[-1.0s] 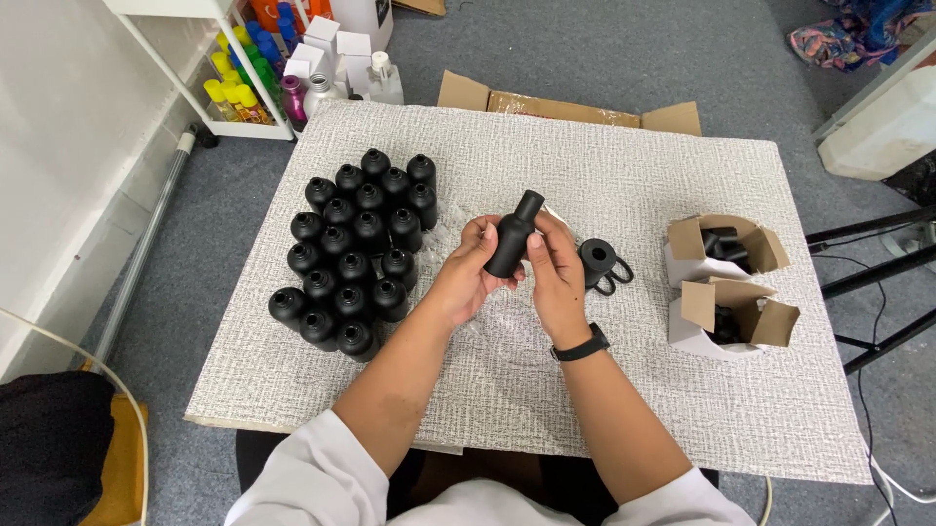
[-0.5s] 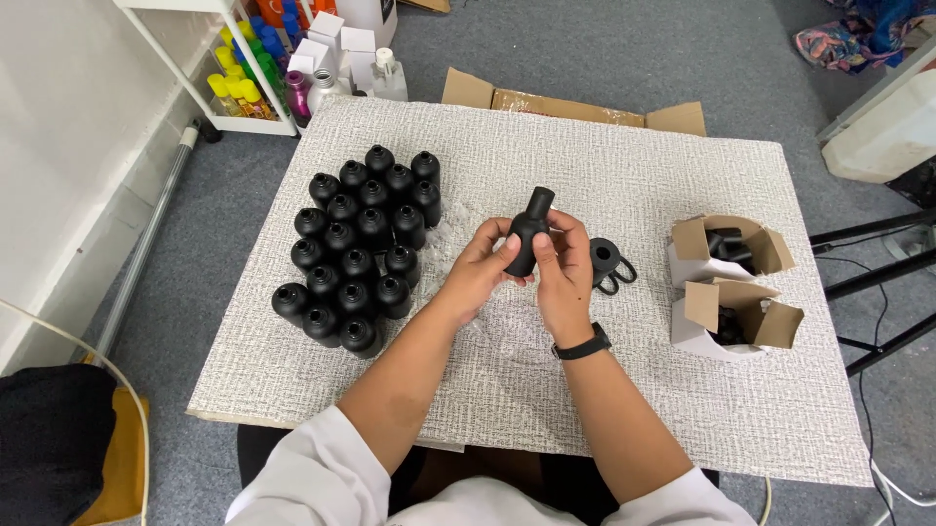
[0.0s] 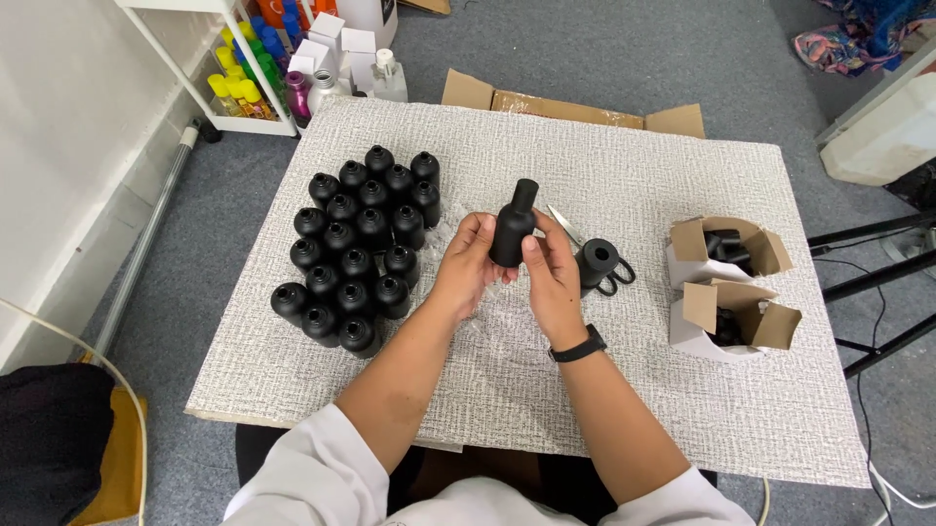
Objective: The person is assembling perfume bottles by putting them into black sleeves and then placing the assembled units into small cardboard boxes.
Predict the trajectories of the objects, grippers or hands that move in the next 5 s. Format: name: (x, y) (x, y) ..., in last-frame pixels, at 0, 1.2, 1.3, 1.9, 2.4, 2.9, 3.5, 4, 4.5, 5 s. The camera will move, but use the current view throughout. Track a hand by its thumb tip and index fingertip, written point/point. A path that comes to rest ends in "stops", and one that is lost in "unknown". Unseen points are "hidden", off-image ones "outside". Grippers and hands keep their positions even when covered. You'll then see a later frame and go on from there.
left hand: (485, 217)/(498, 224) (498, 222)/(510, 222) (502, 224)/(510, 222) (503, 225)/(509, 221) (497, 222)/(505, 222) (507, 225)/(512, 225) (515, 235)/(514, 225) (494, 223)/(514, 229) (515, 236)/(513, 218) (510, 231)/(518, 224)
right hand: (532, 238)/(525, 208) (537, 234)/(530, 215) (536, 234)/(531, 213) (534, 235)/(532, 210) (503, 249)/(533, 201) (491, 260)/(540, 197) (488, 261)/(540, 209) (483, 267)/(531, 209) (487, 266)/(540, 206) (490, 261)/(536, 204)

